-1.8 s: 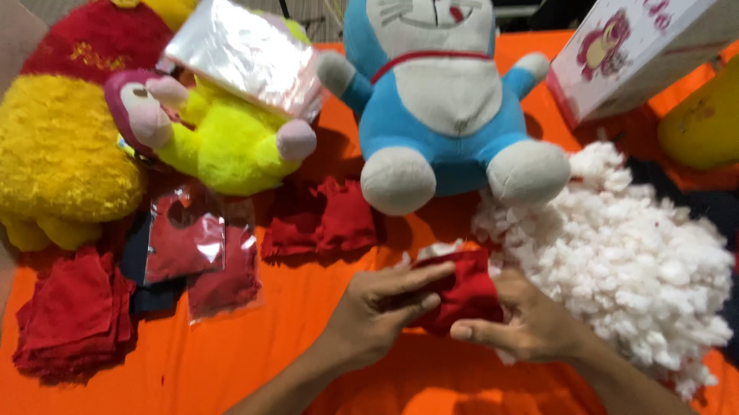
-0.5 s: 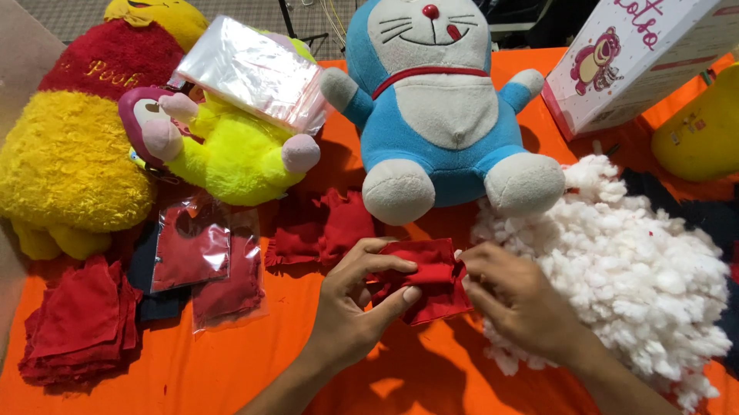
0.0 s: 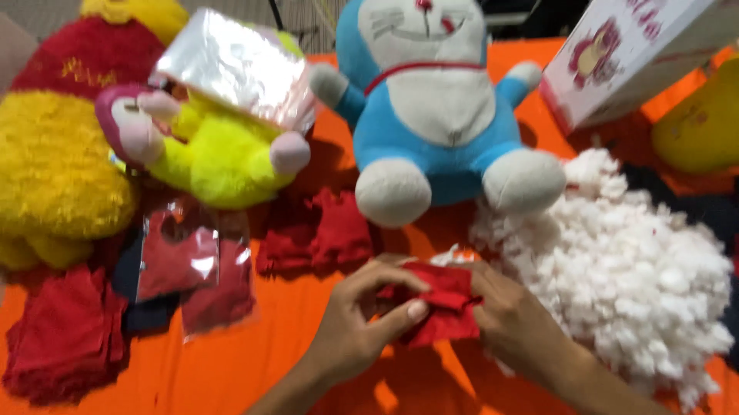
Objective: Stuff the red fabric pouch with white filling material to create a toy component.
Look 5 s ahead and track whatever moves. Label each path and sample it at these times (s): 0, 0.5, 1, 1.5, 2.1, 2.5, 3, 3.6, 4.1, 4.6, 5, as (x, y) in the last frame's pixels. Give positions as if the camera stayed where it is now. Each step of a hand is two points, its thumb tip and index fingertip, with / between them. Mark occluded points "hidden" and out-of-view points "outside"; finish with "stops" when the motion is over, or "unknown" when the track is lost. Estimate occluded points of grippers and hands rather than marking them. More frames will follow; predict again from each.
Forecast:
red fabric pouch: (436, 303) (442, 299) (434, 293) (428, 291) (431, 282) (432, 275) (429, 282) (433, 288) (432, 286) (442, 292) (444, 277)
tuft of white filling: hidden hidden hidden (481, 272) (502, 248) (483, 253) (480, 265) hidden hidden hidden hidden
left hand: (422, 304)/(423, 293) (435, 293)/(433, 292) (428, 288)/(426, 288) (420, 289)/(423, 285) (421, 281)/(426, 276) (424, 280)/(419, 265) (426, 288)/(420, 261) (435, 301)/(426, 267) (434, 299)/(425, 265) (443, 313)/(435, 276) (426, 286)/(419, 251)
right hand: (443, 315)/(427, 282) (441, 301)/(423, 277) (472, 299)/(443, 279) (486, 283)/(487, 262) (507, 252)/(508, 242) (484, 264)/(492, 239) (486, 275)/(501, 252) (469, 313)/(444, 300) (466, 304)/(450, 286) (443, 324)/(430, 293) (471, 277)/(454, 262)

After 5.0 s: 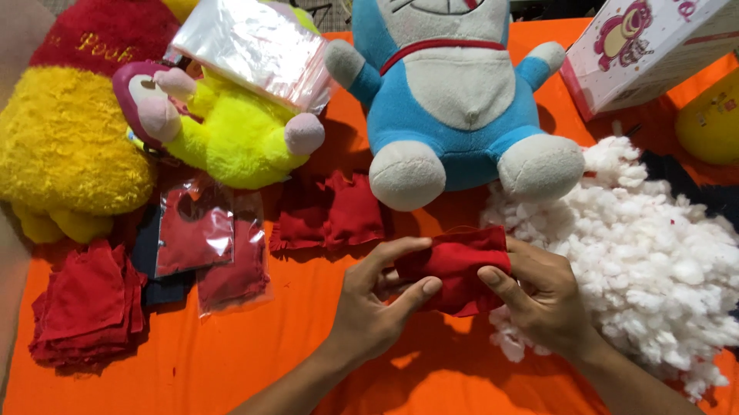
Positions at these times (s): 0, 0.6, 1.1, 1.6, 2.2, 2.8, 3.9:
left hand: (436, 279)/(430, 243) (442, 293)/(451, 265) (449, 295)/(448, 264) (448, 293)/(451, 261) (447, 291)/(450, 258) (448, 289)/(450, 256) (439, 281)/(443, 251)
right hand: (483, 272)/(466, 255) (457, 300)/(449, 278) (468, 292)/(451, 275) (469, 298)/(451, 280) (464, 299)/(448, 281) (460, 302)/(462, 303) (459, 299)/(451, 268)

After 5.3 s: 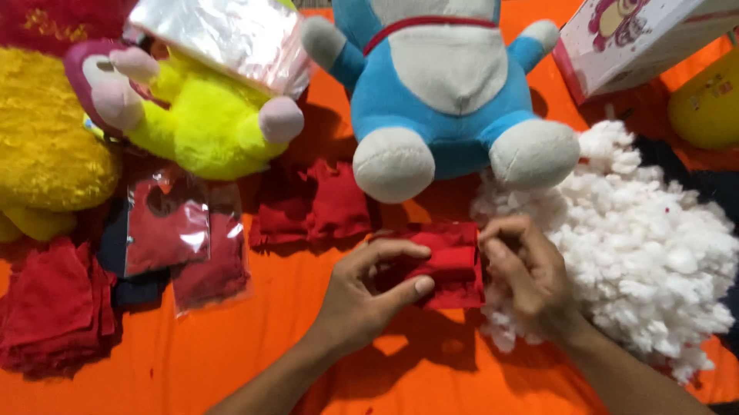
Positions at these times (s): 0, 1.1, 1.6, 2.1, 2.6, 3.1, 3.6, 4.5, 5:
red fabric pouch: (434, 266) (425, 279) (428, 281) (429, 283) (424, 280) (423, 281) (423, 279) (423, 266) (427, 268)
left hand: (428, 278)/(425, 254) (415, 276)/(418, 245) (418, 281)/(422, 249) (419, 282)/(424, 254) (413, 279)/(417, 250) (411, 279)/(417, 251) (413, 279)/(417, 250) (424, 275)/(417, 237) (430, 284)/(421, 242)
right hand: (494, 246)/(483, 242) (449, 284)/(434, 263) (440, 283)/(436, 266) (444, 285)/(438, 266) (443, 296)/(426, 269) (472, 274)/(464, 270) (476, 262)/(474, 248) (468, 269)/(464, 256) (448, 286)/(433, 264)

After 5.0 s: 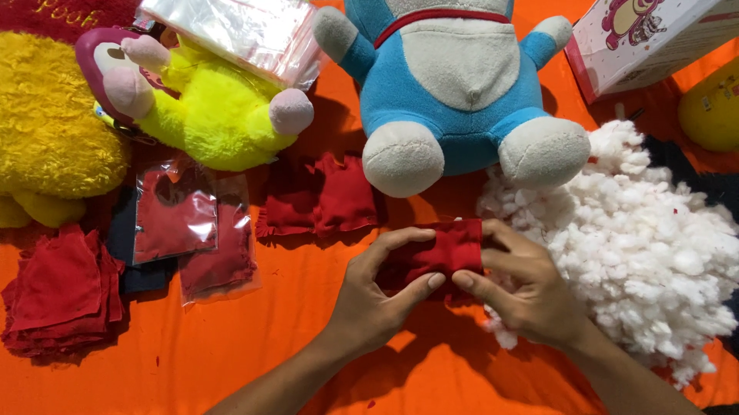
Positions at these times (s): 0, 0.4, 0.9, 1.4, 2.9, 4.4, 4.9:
red fabric pouch: (436, 262) (444, 268) (447, 273) (446, 272) (436, 259) (450, 267) (450, 256)
left hand: (439, 277)/(431, 235) (450, 287)/(445, 246) (438, 273)/(448, 247) (437, 274)/(446, 241) (434, 281)/(437, 245) (448, 275)/(439, 242) (443, 265)/(438, 233)
right hand: (457, 279)/(442, 258) (448, 292)/(434, 274) (448, 309)/(429, 274) (448, 313)/(431, 277) (485, 279)/(466, 263) (459, 285)/(448, 250) (471, 272)/(451, 255)

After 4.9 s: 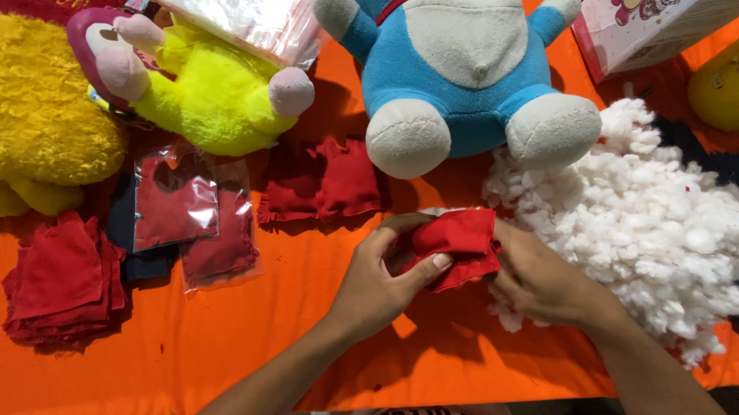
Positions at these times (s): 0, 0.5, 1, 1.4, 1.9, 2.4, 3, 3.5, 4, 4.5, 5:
red fabric pouch: (453, 248) (442, 237) (415, 225) (435, 234) (449, 248) (439, 248) (437, 245) (433, 242) (443, 237) stops
tuft of white filling: hidden hidden (471, 242) (493, 246) (502, 241) (489, 249) hidden hidden hidden hidden hidden
left hand: (446, 257)/(440, 224) (431, 245)/(421, 213) (398, 238)/(412, 223) (420, 242)/(434, 217) (444, 262)/(429, 223) (444, 267)/(420, 222) (447, 266)/(422, 228) (444, 262)/(414, 230) (440, 255)/(425, 219) (441, 257)/(424, 223) (444, 264)/(430, 225)
right hand: (474, 263)/(453, 246) (492, 226)/(492, 217) (475, 246)/(471, 234) (502, 252)/(497, 241) (499, 248)/(519, 236) (491, 258)/(487, 244) (487, 238)/(494, 223) (488, 256)/(472, 239) (475, 256)/(473, 228) (470, 275)/(470, 238) (469, 275)/(469, 241)

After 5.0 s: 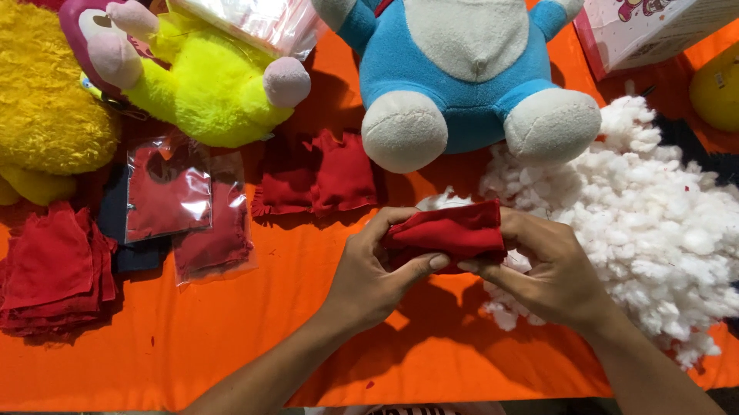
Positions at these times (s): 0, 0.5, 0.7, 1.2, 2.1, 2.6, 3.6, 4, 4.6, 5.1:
red fabric pouch: (446, 236) (444, 235) (448, 247) (436, 242) (408, 252) (426, 263) (424, 263) (424, 261) (430, 264) (422, 258)
tuft of white filling: hidden hidden hidden hidden (435, 230) (435, 230) (436, 230) (445, 230) (498, 210) (482, 241)
left hand: (443, 259)/(429, 219) (440, 258)/(427, 217) (443, 264)/(435, 229) (432, 263)/(421, 220) (392, 267)/(399, 234) (426, 271)/(412, 272) (425, 272)/(417, 264) (428, 271)/(418, 261) (430, 274)/(423, 272) (433, 275)/(438, 241)
right hand: (468, 271)/(469, 236) (463, 272)/(466, 237) (453, 288)/(446, 255) (479, 291)/(466, 260) (452, 246)/(445, 237) (460, 260)/(447, 254) (464, 254)/(456, 242) (474, 239)/(471, 240) (520, 209)/(528, 206) (495, 245)/(491, 239)

